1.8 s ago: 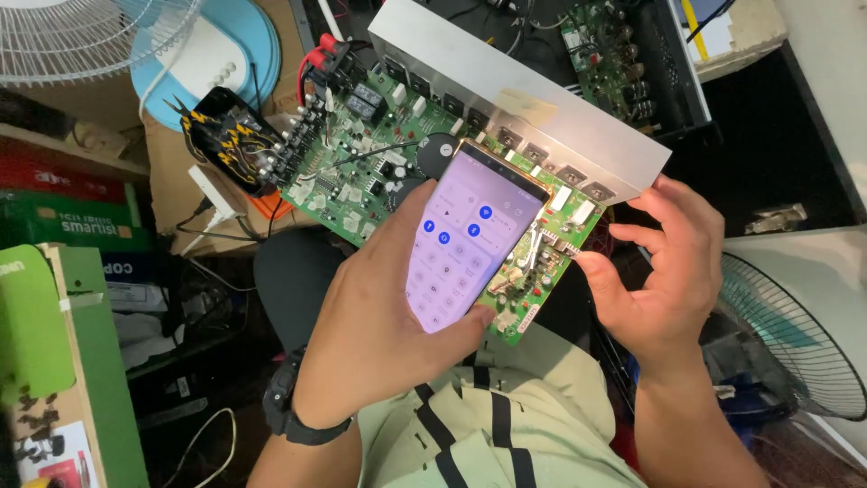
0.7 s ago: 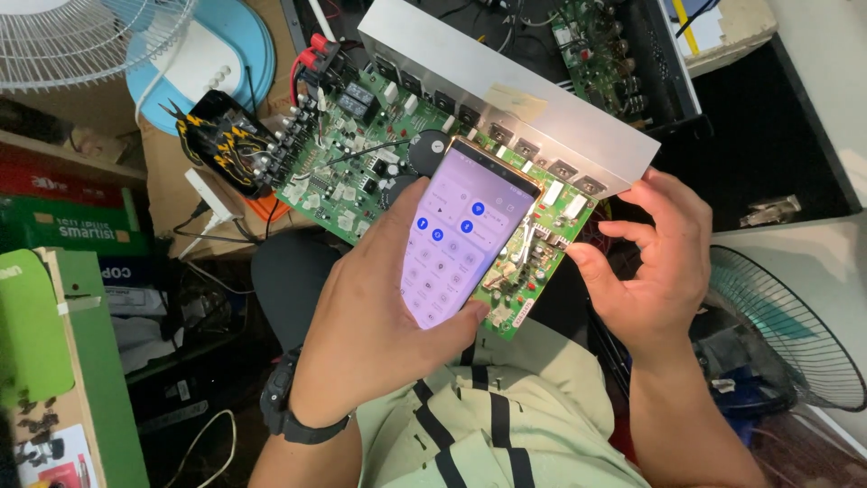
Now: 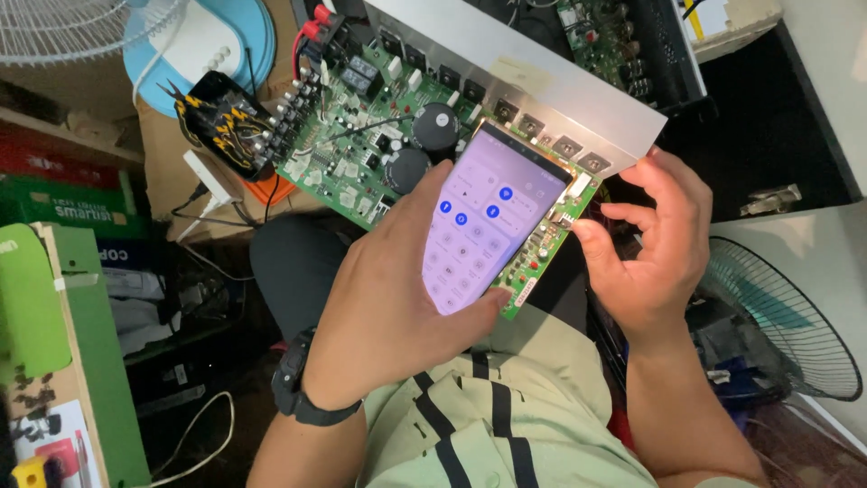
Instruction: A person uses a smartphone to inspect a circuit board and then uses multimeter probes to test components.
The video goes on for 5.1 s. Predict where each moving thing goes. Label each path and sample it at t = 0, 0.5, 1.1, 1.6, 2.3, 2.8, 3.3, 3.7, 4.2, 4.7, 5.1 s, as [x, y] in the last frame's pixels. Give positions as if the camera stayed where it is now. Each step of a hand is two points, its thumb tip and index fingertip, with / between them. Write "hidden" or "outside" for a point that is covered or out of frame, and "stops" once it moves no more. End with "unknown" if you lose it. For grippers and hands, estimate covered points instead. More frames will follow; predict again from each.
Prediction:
right hand: [579, 212]/[636, 166] [583, 217]/[583, 209] [584, 217]/[583, 212] [584, 216]/[586, 213] [585, 217]/[584, 213] [585, 217]/[584, 213] [585, 218]/[582, 215] [579, 227]/[577, 206] [573, 226]/[567, 212] [578, 222]/[574, 209] [580, 217]/[578, 207]

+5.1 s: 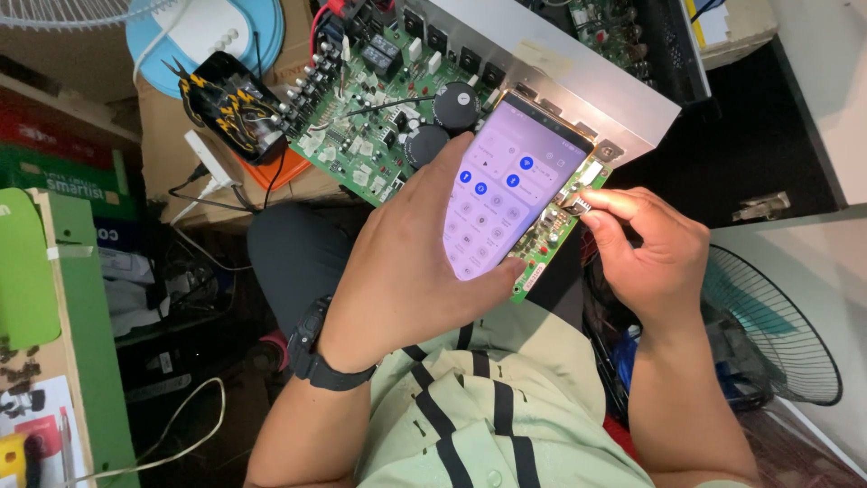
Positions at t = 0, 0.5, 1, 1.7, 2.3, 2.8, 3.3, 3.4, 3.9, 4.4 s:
right hand: [587, 205]/[587, 195] [590, 204]/[587, 197] [590, 207]/[587, 198] [587, 207]/[585, 198] [579, 203]/[568, 189] [562, 190]/[567, 195] [565, 190]/[568, 195] [563, 190]/[567, 194] [575, 182]/[576, 188] [578, 189]/[585, 213]

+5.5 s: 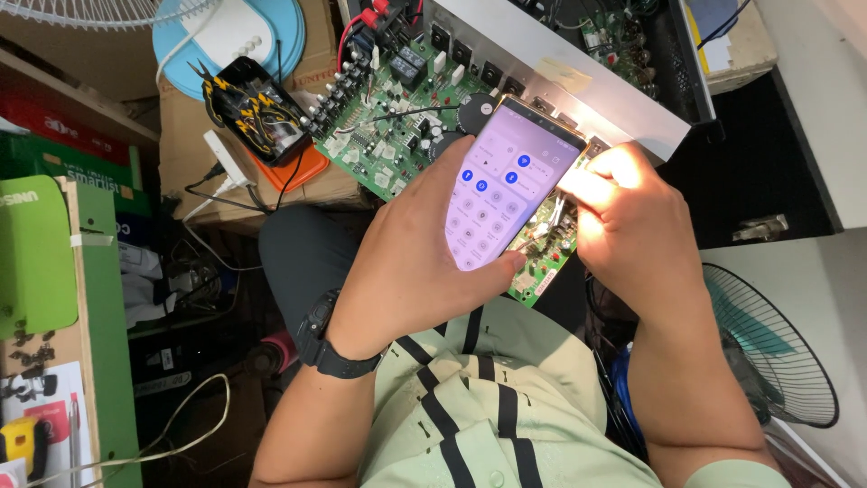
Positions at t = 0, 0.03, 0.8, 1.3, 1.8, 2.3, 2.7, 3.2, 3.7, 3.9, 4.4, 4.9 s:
smartphone: [508, 183] [508, 183] [508, 183] [509, 184] [529, 184] [540, 180] [518, 194] [518, 195] [533, 178] [538, 178] [538, 177] [549, 169]
green circuit board with aluminium heatsink: [488, 119] [488, 119] [488, 119] [487, 120] [487, 128] [486, 142] [485, 145] [490, 143] [494, 140] [503, 135] [513, 129] [512, 129]
left hand: [517, 256]/[497, 141] [517, 256]/[497, 141] [515, 256]/[498, 144] [515, 255]/[500, 147] [537, 252]/[517, 132] [553, 243]/[516, 119] [536, 257]/[492, 134] [533, 264]/[495, 131] [547, 245]/[512, 122] [549, 248]/[521, 122] [546, 249]/[522, 119] [556, 239]/[532, 114]
right hand: [599, 220]/[560, 184] [599, 220]/[561, 186] [609, 209]/[570, 177] [606, 216]/[567, 180] [607, 225]/[598, 215] [582, 241]/[589, 227] [591, 247]/[590, 235] [599, 242]/[591, 238] [586, 238]/[583, 227] [589, 231]/[583, 219] [588, 220]/[580, 213] [575, 234]/[580, 214]

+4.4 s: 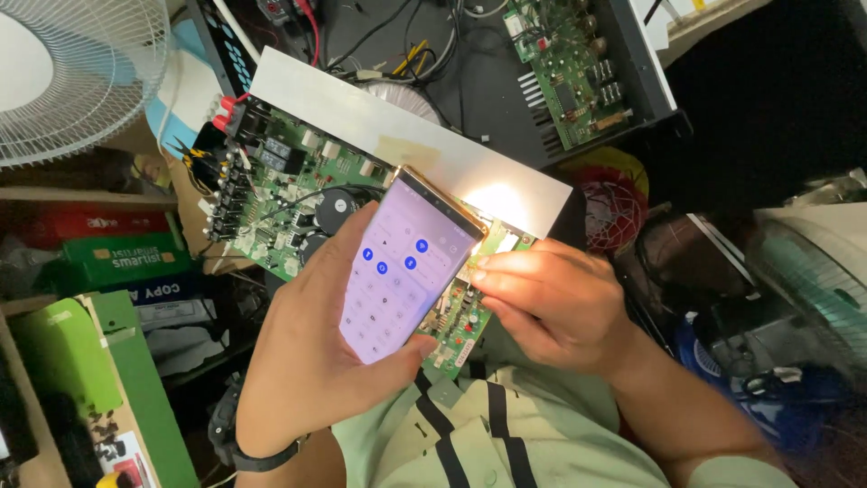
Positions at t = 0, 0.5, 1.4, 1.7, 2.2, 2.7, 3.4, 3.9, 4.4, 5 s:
smartphone: [406, 267] [408, 263] [382, 304] [384, 288] [376, 279] [366, 279] [366, 297] [383, 284] [368, 296] [339, 310]
green circuit board with aluminium heatsink: [383, 207] [389, 201] [390, 199] [390, 198] [389, 191] [388, 189] [392, 182] [387, 179] [377, 191] [372, 191]
left hand: [425, 344]/[378, 205] [425, 341]/[380, 204] [403, 393]/[345, 233] [406, 375]/[339, 221] [399, 361]/[328, 221] [385, 368]/[334, 225] [388, 379]/[314, 247] [403, 374]/[327, 232] [392, 382]/[308, 264] [366, 393]/[287, 281]
right hand: [487, 291]/[478, 283] [478, 306]/[481, 282] [491, 295]/[492, 285] [495, 293]/[494, 281] [499, 293]/[496, 276] [501, 294]/[500, 272] [508, 288]/[507, 267] [507, 284]/[505, 264] [473, 306]/[475, 292] [459, 294]/[453, 287]

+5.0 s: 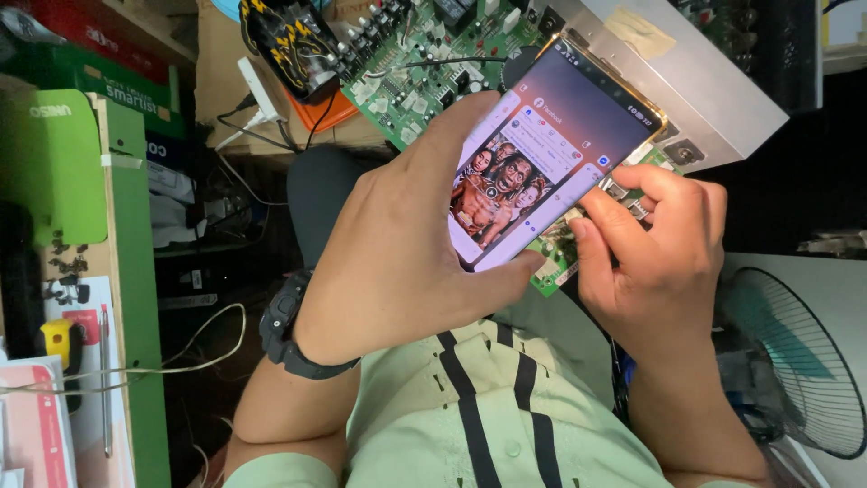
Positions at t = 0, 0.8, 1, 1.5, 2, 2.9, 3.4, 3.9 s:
smartphone: [547, 155] [557, 126] [561, 120] [560, 113] [524, 160] [540, 163] [542, 160] [521, 160]
left hand: [525, 258]/[497, 106] [530, 225]/[514, 74] [530, 220]/[522, 64] [532, 213]/[524, 49] [501, 255]/[480, 97] [524, 253]/[503, 100] [527, 247]/[512, 95] [514, 254]/[489, 102]
right hand: [587, 209]/[585, 200] [579, 210]/[581, 202] [578, 210]/[581, 202] [582, 216]/[586, 209] [585, 206]/[631, 242] [576, 223]/[602, 237] [572, 218]/[601, 241] [579, 211]/[594, 221]

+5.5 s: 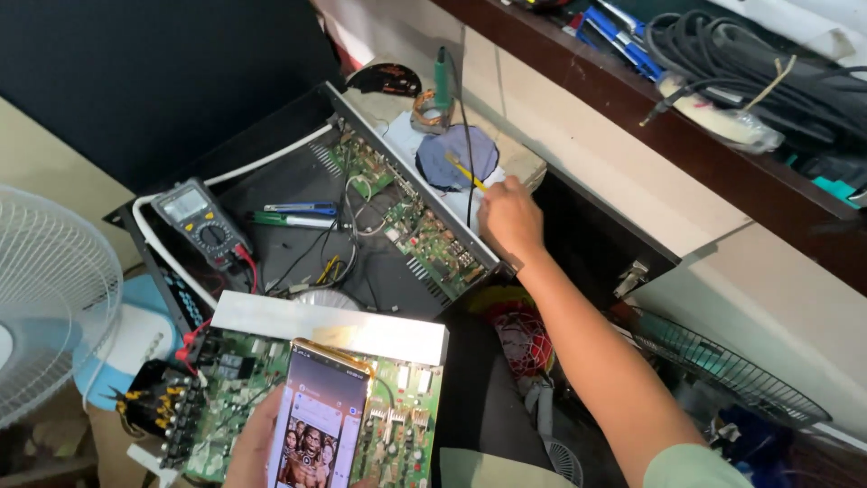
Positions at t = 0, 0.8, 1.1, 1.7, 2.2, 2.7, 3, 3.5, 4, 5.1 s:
smartphone: hidden [287, 469] [286, 458] [304, 410] [303, 448] [303, 453] [310, 450] [316, 443] [319, 442] [324, 439]
thin metal tweezers: hidden [501, 345] [452, 370] [412, 446] hidden hidden hidden hidden hidden hidden
right hand: [485, 204]/[493, 204] [483, 341]/[501, 336] [449, 365]/[471, 350] [392, 439]/[396, 443] [398, 430]/[406, 437] [388, 434]/[414, 436] [390, 433]/[411, 435] [394, 438]/[410, 451] [399, 431]/[412, 444] [404, 435]/[410, 442]

